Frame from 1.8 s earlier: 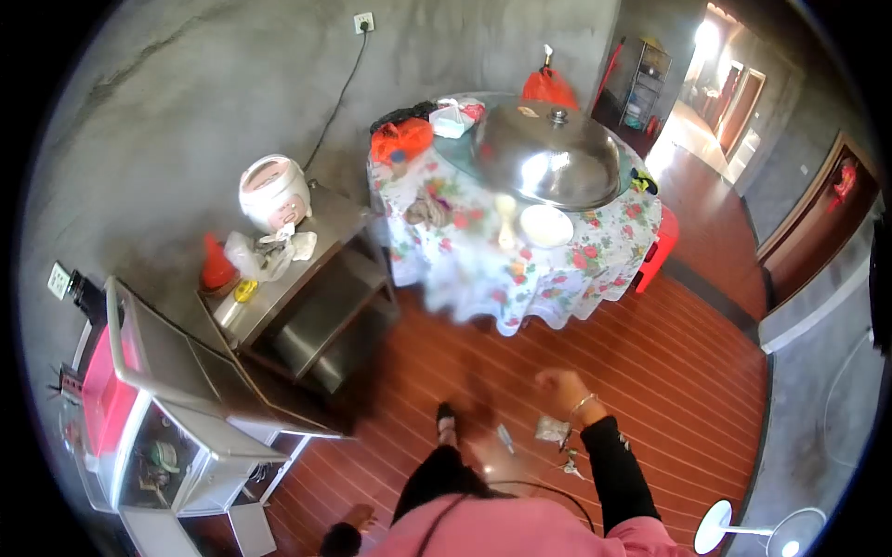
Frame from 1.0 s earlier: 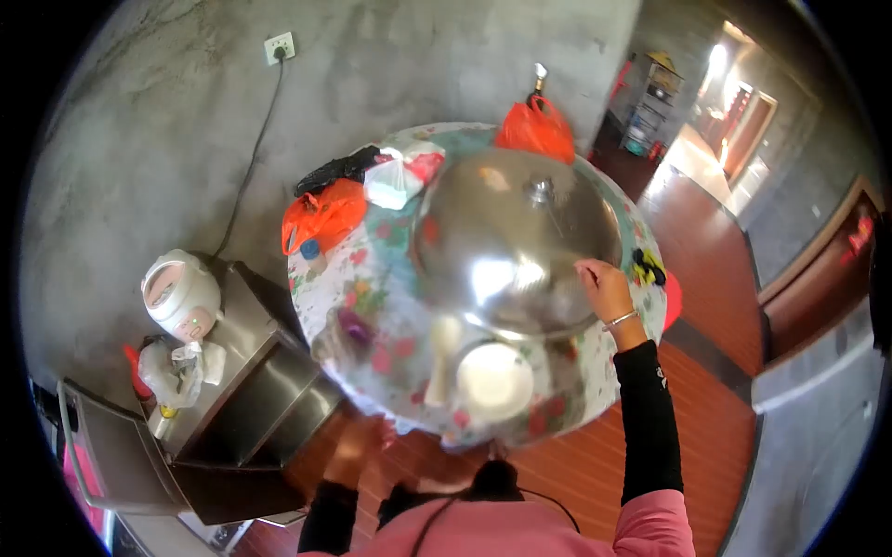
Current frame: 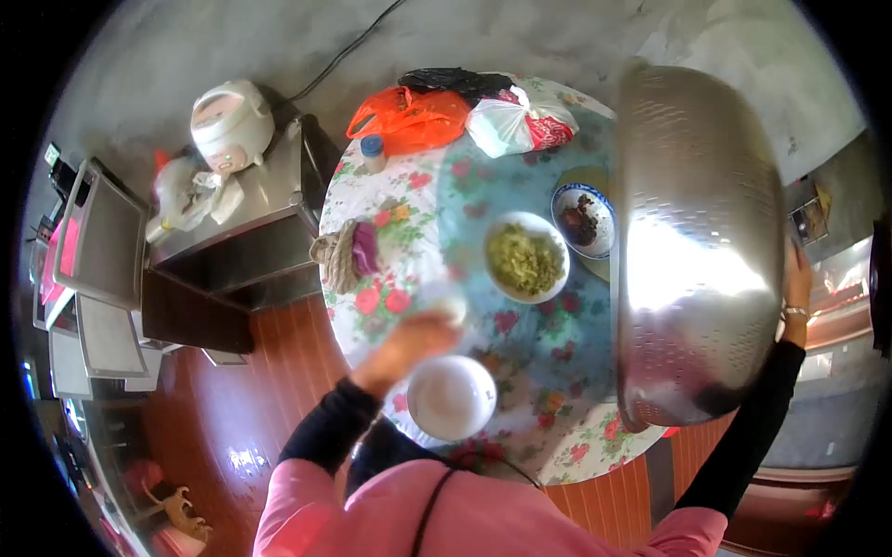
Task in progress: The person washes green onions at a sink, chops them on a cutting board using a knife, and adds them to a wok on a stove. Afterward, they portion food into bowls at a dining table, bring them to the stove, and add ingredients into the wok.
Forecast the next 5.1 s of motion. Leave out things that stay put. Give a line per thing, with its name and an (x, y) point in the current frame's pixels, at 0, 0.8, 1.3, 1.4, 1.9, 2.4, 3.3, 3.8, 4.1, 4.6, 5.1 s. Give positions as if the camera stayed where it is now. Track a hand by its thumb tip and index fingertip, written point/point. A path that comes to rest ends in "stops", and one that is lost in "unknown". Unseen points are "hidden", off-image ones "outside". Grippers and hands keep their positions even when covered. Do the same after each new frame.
large perforated steel food cover: (697, 248) (765, 300) (739, 320) (734, 316) (687, 291) (706, 296) (761, 343) (737, 372) (725, 368) (664, 327) (619, 304)
blue-rimmed patterned bowl: (583, 220) (587, 221) (606, 225) (620, 228) (472, 226) (406, 231) (395, 208) stops
small white bowl: hidden (656, 266) (656, 266) (656, 266) (656, 266) (656, 266) (656, 266) (654, 266) (650, 294) (478, 226) (484, 212)
left hand: (442, 335)/(454, 322) (598, 267)/(591, 262) (604, 250)/(604, 250) (606, 249)/(606, 250) (444, 260)/(455, 251) (397, 262)/(406, 259) (555, 280)/(563, 282) (650, 278)/(641, 275) (636, 298)/(639, 294) (450, 244)/(460, 231) (476, 234)/(490, 226)
right hand: (792, 239)/(791, 238) (826, 334)/(822, 329) (818, 338)/(814, 340) (817, 335)/(813, 339) (789, 290)/(786, 296) (804, 309)/(799, 313) (824, 380)/(818, 382) (813, 406)/(813, 409) (805, 404)/(806, 406) (763, 329)/(766, 330) (709, 276)/(727, 271)

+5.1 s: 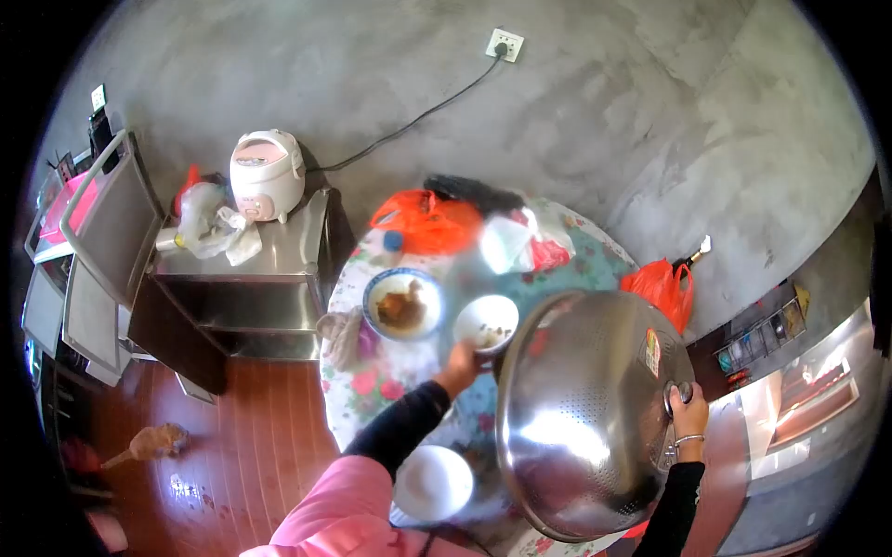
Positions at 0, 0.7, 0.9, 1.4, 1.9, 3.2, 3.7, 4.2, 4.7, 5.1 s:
large perforated steel food cover: (594, 414) (572, 395) (568, 389) (509, 382) (509, 382) hidden hidden hidden hidden hidden
blue-rimmed patterned bowl: (403, 304) (403, 304) (403, 304) (405, 305) (425, 297) hidden hidden hidden hidden hidden
small white bowl: (486, 324) (290, 372) (236, 412) (193, 424) (142, 465) hidden hidden hidden hidden hidden
left hand: (476, 343)/(488, 337) (271, 390)/(282, 373) (224, 430)/(235, 417) (190, 445)/(197, 430) (149, 486)/(149, 472) unknown
right hand: (677, 388)/(694, 383) (629, 361)/(650, 356) (622, 352)/(644, 348) (415, 330)/(413, 341) (424, 319)/(418, 324) unknown

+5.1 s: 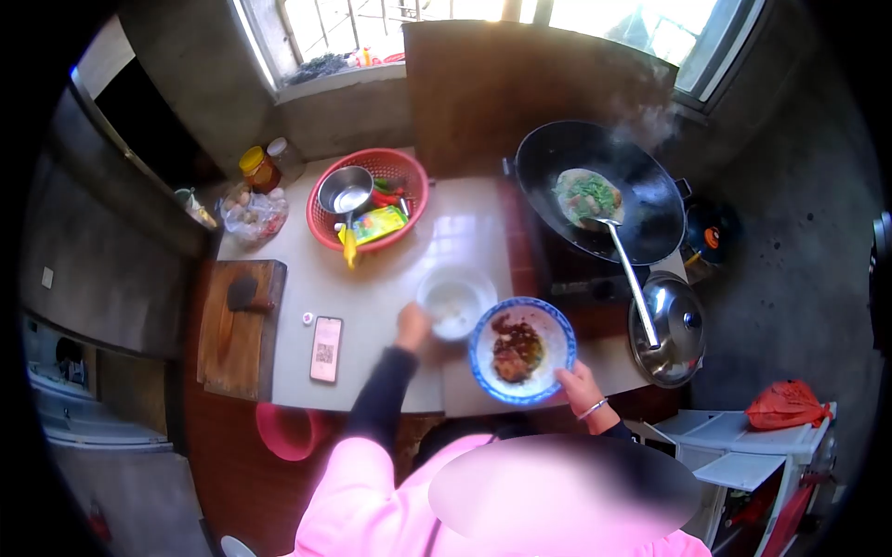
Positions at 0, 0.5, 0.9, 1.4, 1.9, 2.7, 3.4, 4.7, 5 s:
blue-rimmed patterned bowl: (521, 351) (525, 331) (501, 279) (537, 239) (565, 203) (605, 178) (598, 193) (435, 315) (411, 348)
long metal spatula: (629, 272) (629, 272) (629, 272) (632, 270) (679, 246) (679, 237) (691, 231) (650, 190) (617, 158)
left hand: (433, 315)/(424, 311) (478, 357)/(486, 322) (441, 312)/(450, 286) (478, 268)/(488, 237) (517, 221)/(518, 193) (573, 189)/(572, 159) (563, 207)/(562, 183) (401, 357)/(401, 324) (385, 384)/(384, 359)
right hand: (557, 370)/(550, 360) (562, 349)/(551, 347) (641, 324)/(665, 291) (650, 314)/(649, 305) (709, 291)/(715, 282) (753, 258)/(746, 263) (758, 253)/(753, 255) (690, 184)/(690, 184) (642, 140)/(647, 143)

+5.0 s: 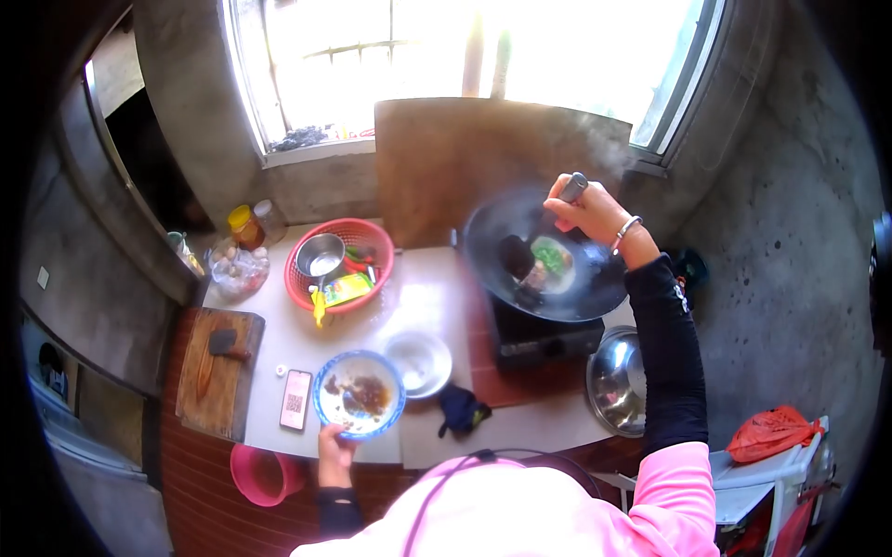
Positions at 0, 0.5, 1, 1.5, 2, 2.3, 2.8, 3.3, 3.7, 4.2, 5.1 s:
blue-rimmed patterned bowl: (358, 394) (349, 419) (350, 428) (352, 428) (356, 424) (355, 423) (354, 416) stops
long metal spatula: (545, 223) (555, 205) (559, 205) (570, 216) (582, 230) (574, 246) (571, 287) (555, 314) (553, 320) (560, 313) (560, 313)
left hand: (340, 427)/(342, 406) (343, 450)/(343, 431) (340, 457)/(342, 439) (344, 457)/(345, 442) (349, 452)/(346, 439) (343, 447)/(347, 436) (326, 453)/(330, 451) (339, 416)/(334, 407) (374, 406)/(374, 405) (405, 416)/(405, 413) (319, 310)/(308, 305)
right hand: (550, 204)/(557, 206) (576, 175)/(574, 179) (579, 172)/(579, 174) (588, 181)/(588, 183) (597, 205)/(597, 208) (588, 232)/(587, 231) (582, 314)/(578, 299) (549, 360)/(542, 351) (552, 362)/(548, 355) (601, 390)/(603, 380) (572, 482)/(576, 470)

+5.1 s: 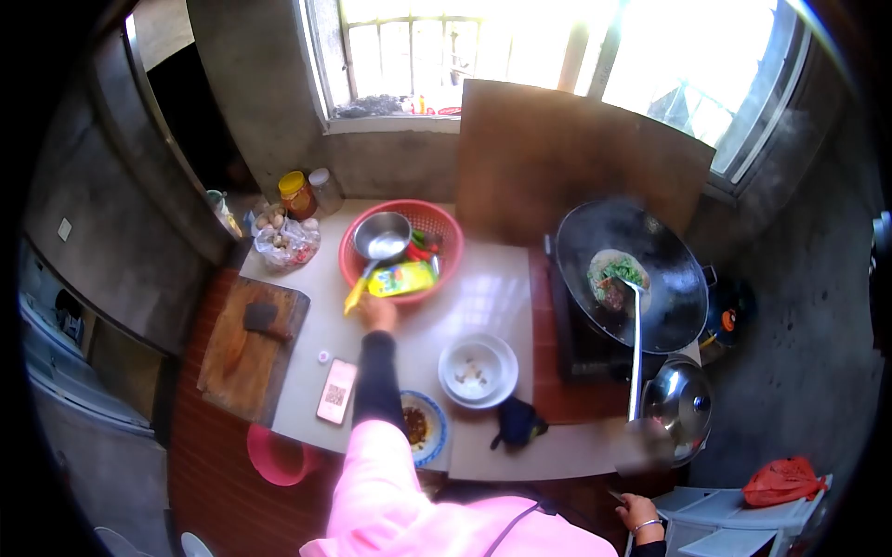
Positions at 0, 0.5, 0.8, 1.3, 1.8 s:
yellow seasoning packet: (401, 278) (400, 278) (403, 276) (395, 244) (514, 357)
left hand: (380, 301)/(367, 294) (372, 282)/(365, 284) (378, 279)/(380, 284) (392, 260)/(397, 260) (505, 370)/(516, 365)
right hand: (617, 510)/(623, 499) (605, 497)/(608, 486) (599, 491)/(602, 480) (560, 465)/(559, 456) (520, 395)/(538, 367)

